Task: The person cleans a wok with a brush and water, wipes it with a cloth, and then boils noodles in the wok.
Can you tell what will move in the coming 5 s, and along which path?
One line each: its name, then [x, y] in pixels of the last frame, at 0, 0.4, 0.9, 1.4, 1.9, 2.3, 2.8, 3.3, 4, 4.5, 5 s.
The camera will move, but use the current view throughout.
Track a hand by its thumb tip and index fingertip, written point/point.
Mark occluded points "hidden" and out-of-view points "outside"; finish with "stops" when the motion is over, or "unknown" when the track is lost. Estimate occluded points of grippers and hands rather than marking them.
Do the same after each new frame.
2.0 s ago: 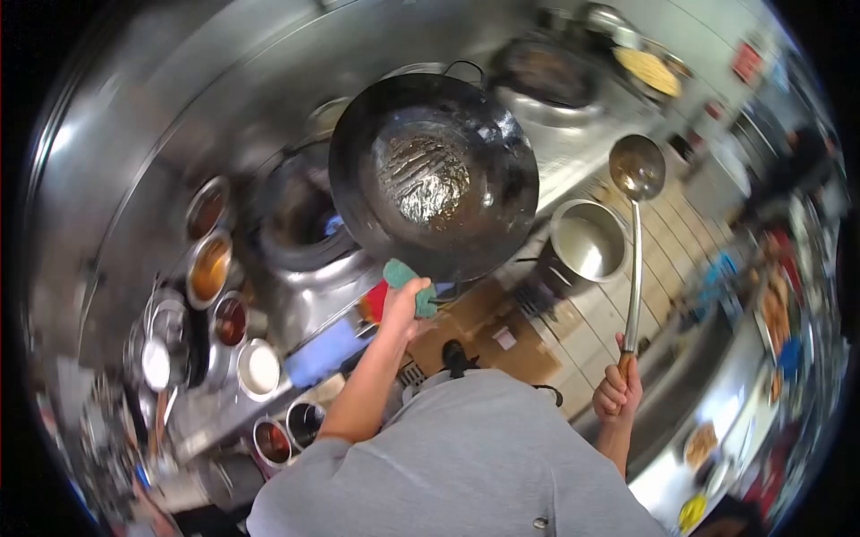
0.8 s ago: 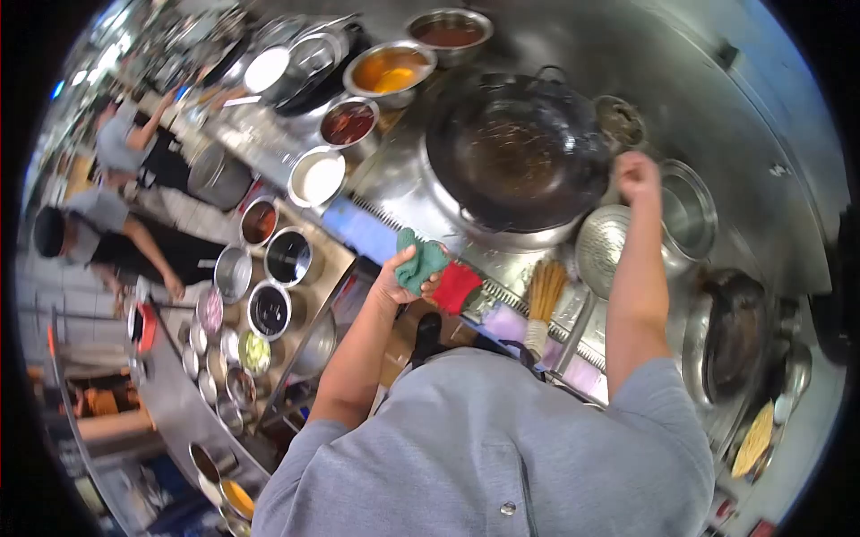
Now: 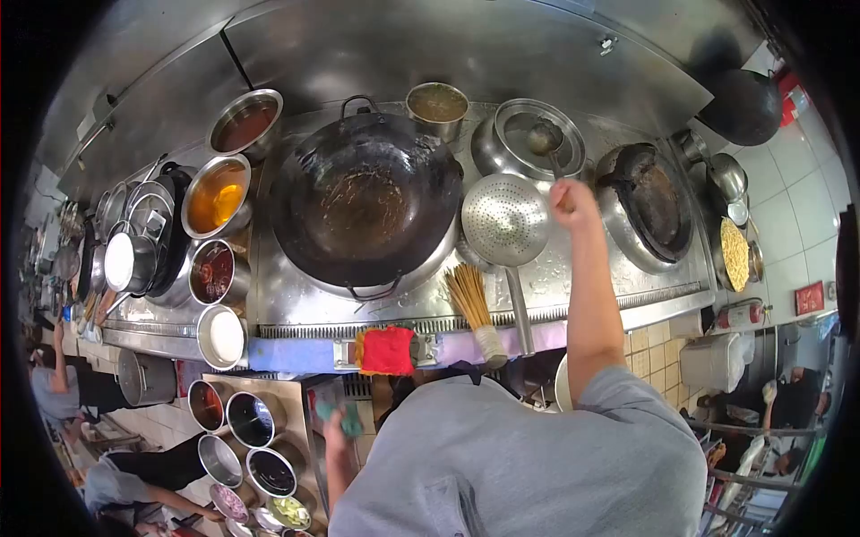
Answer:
steel ladle with wooden grip: [552, 161] [531, 171] [417, 312] [356, 335] [538, 202] [561, 182] [573, 223] [517, 393] [280, 380] [298, 363] [265, 351]
green cloth: [337, 407] [356, 298] [349, 291] [348, 362] [382, 350] [374, 352] stops
bamboo wok brush: [474, 311] [474, 311] [474, 311] [474, 311] [474, 311] [474, 311] [474, 311] [474, 311] [474, 311] [474, 261] [364, 211]
left hand: [342, 410]/[349, 406] [351, 279]/[365, 288] [352, 279]/[355, 281] [329, 351]/[374, 349] [387, 371]/[377, 330] [326, 381]/[310, 371] [374, 302]/[369, 295] [366, 326]/[363, 310] [374, 364]/[360, 353] [313, 323]/[312, 336] [310, 361]/[306, 350]
right hand: [559, 188]/[559, 188] [575, 191]/[569, 186] [505, 355]/[477, 345] [421, 344]/[406, 346] [550, 262]/[552, 255] [571, 189]/[576, 191] [625, 233]/[597, 215] [563, 361]/[527, 356] [420, 345]/[421, 330] [492, 326]/[505, 291] [393, 229]/[390, 219]

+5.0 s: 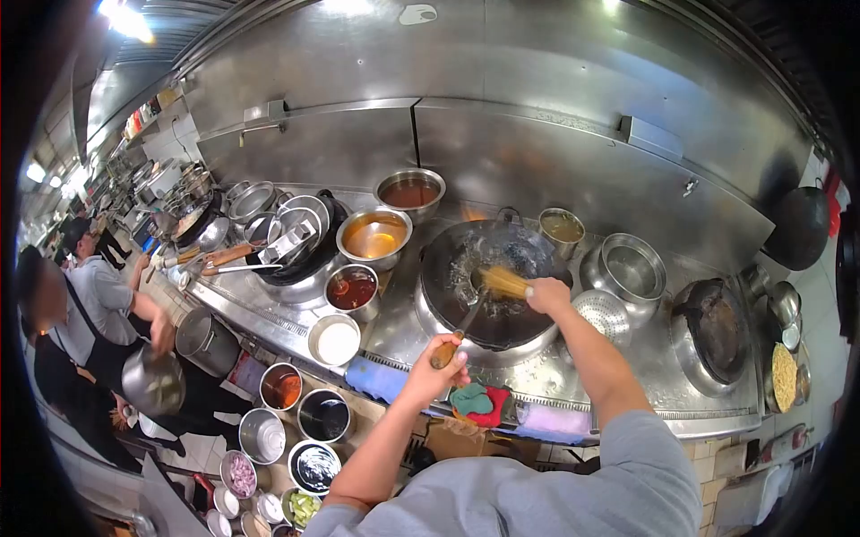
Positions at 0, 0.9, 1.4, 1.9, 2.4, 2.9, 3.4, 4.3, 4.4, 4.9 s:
steel ladle with wooden grip: [473, 309] [520, 286] [624, 362] [624, 397] [556, 338] stops
bamboo wok brush: [511, 285] [700, 207] [690, 391] [644, 357] [473, 266] [479, 241] [477, 257] [482, 263] [460, 281] [488, 312]
left hand: [463, 354]/[460, 349] [435, 352]/[430, 346] [563, 419]/[573, 409] [602, 467]/[605, 450] [499, 348]/[491, 345] [495, 347]/[492, 343] [492, 347]/[491, 343] [493, 347]/[492, 343] [493, 346]/[493, 342] [485, 345]/[483, 341]
right hand: [529, 302]/[527, 296] [683, 282]/[711, 251] [674, 427]/[695, 413] [644, 409]/[660, 387] [496, 283]/[497, 274] [484, 263]/[490, 257] [488, 276]/[495, 269] [495, 280]/[499, 275] [480, 293]/[485, 285] [511, 319]/[513, 308]

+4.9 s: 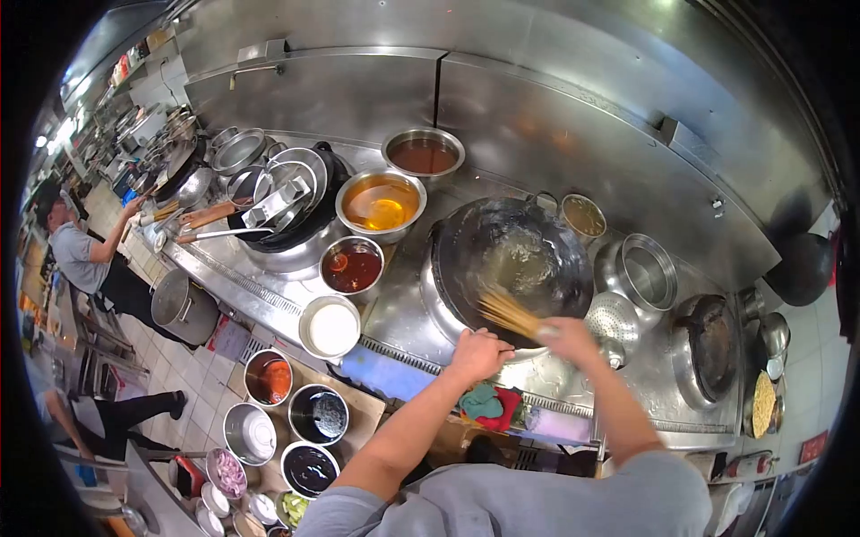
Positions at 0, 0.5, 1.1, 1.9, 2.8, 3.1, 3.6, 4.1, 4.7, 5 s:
black wok: [516, 273] [511, 272] [513, 272] [519, 276] [577, 283] [580, 287] [545, 277] [519, 291] [520, 274] [520, 274]
steel ladle with wooden grip: [607, 373] [607, 373] [607, 373] [607, 373] [607, 373] [607, 373] [607, 373] [607, 373] [676, 422] [702, 335]
bamboo wok brush: [515, 315] [539, 273] [570, 273] [616, 263] [575, 318] [578, 325] [633, 327] [568, 394] stops
left hand: [512, 356]/[508, 349] [511, 356]/[504, 352] [514, 353]/[503, 352] [473, 321]/[476, 333] [570, 347]/[563, 355] [566, 350]/[560, 355] [501, 327]/[493, 340] [467, 347]/[463, 362] [512, 356]/[505, 342] [517, 368]/[519, 359]
right hand: [543, 329]/[544, 315] [556, 285]/[559, 283] [583, 294]/[583, 291] [629, 293]/[634, 287] [585, 357]/[592, 345] [578, 368]/[584, 356] [635, 366]/[644, 355] [582, 428]/[581, 413] [619, 444]/[623, 440] [654, 340]/[657, 342]

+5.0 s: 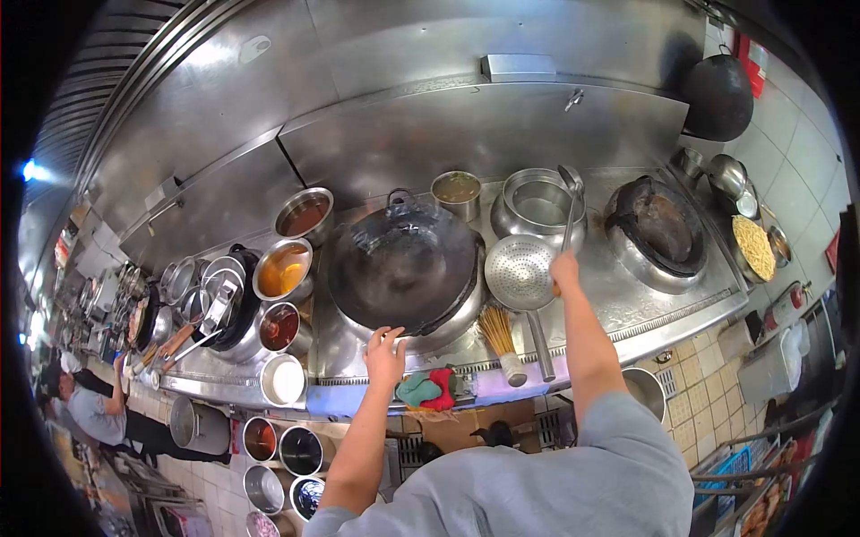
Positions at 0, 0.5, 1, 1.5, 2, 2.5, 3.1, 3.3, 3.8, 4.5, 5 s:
steel ladle with wooden grip: [571, 222] [544, 212] [486, 260] [504, 228] [553, 219] [512, 229] [482, 239] [539, 197] [547, 213] [473, 254] [515, 252]
left hand: [403, 345]/[401, 337] [404, 350]/[404, 341] [410, 337]/[413, 329] [384, 421]/[385, 418] [399, 476]/[398, 479] [412, 333]/[405, 335] [393, 430]/[393, 425] [398, 486]/[398, 483] [391, 471]/[392, 474] [421, 387]/[417, 366] [410, 461]/[409, 456]
right hand: [557, 255]/[563, 256] [548, 214]/[554, 216] [510, 273]/[496, 271] [521, 278]/[520, 267] [560, 214]/[564, 216] [527, 233]/[524, 232] [509, 284]/[504, 273] [548, 254]/[555, 231] [554, 214]/[559, 217] [477, 265]/[474, 273] [533, 349]/[537, 336]

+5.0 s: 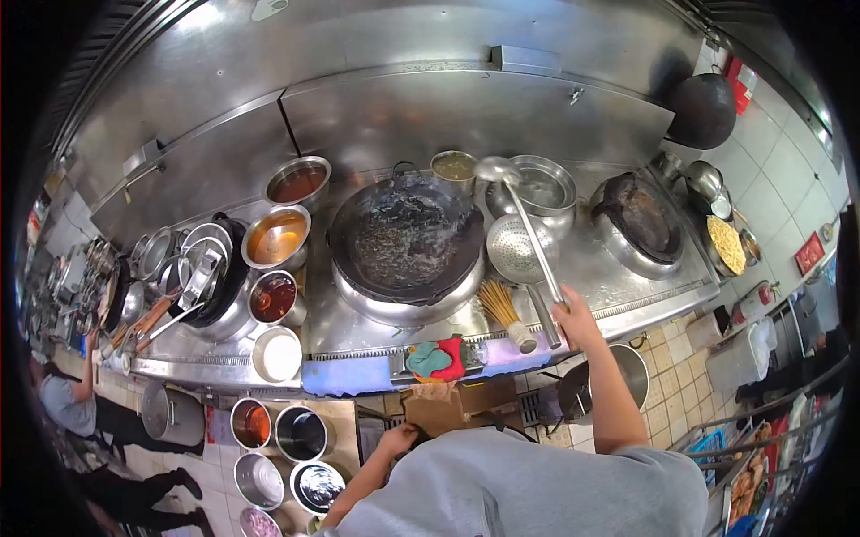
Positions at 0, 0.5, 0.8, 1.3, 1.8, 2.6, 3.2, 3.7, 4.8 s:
steel ladle with wooden grip: [527, 226] [546, 314] [551, 322] stops
small steel bowl: hidden hidden outside outside outside [508, 466] [512, 472] [485, 486] outside
white noodle bundles: hidden hidden outside outside outside [493, 444] [482, 463] [405, 188] [421, 245]
left hand: [418, 437]/[414, 433] [449, 485]/[444, 486] [485, 520]/[486, 518] outside outside [491, 486]/[490, 485] [503, 495]/[505, 498] [487, 514]/[489, 514] outside
right hand: [556, 310]/[556, 299] [569, 344]/[570, 334] [527, 301]/[518, 295] [409, 468]/[395, 466] outside [550, 465]/[511, 460] [521, 481]/[486, 472] [467, 253]/[461, 192] [482, 459]/[476, 456]

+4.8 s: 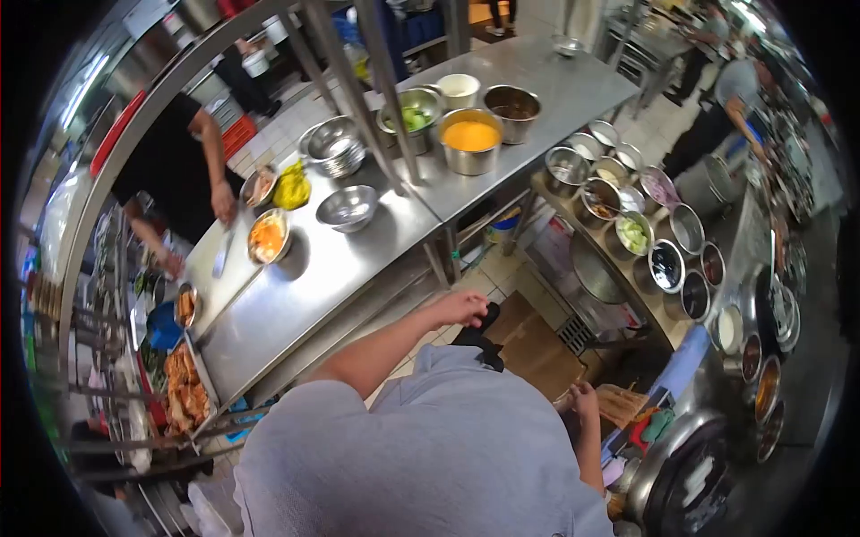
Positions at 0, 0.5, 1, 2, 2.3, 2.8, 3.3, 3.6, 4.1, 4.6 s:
steel ladle with wooden grip: [582, 523] [582, 523] [582, 523] outside outside outside outside [686, 536] outside outside
left hand: [480, 303]/[481, 304] [473, 318]/[470, 317] [611, 347]/[608, 346] [621, 366]/[617, 363] [608, 364]/[605, 363] [589, 352]/[587, 353] [612, 362]/[609, 361] [603, 351]/[600, 350] [587, 332]/[585, 333] [593, 351]/[591, 352]
right hand: [568, 386]/[570, 384] [543, 429]/[539, 430] [546, 440]/[538, 440] outside outside outside outside outside outside outside

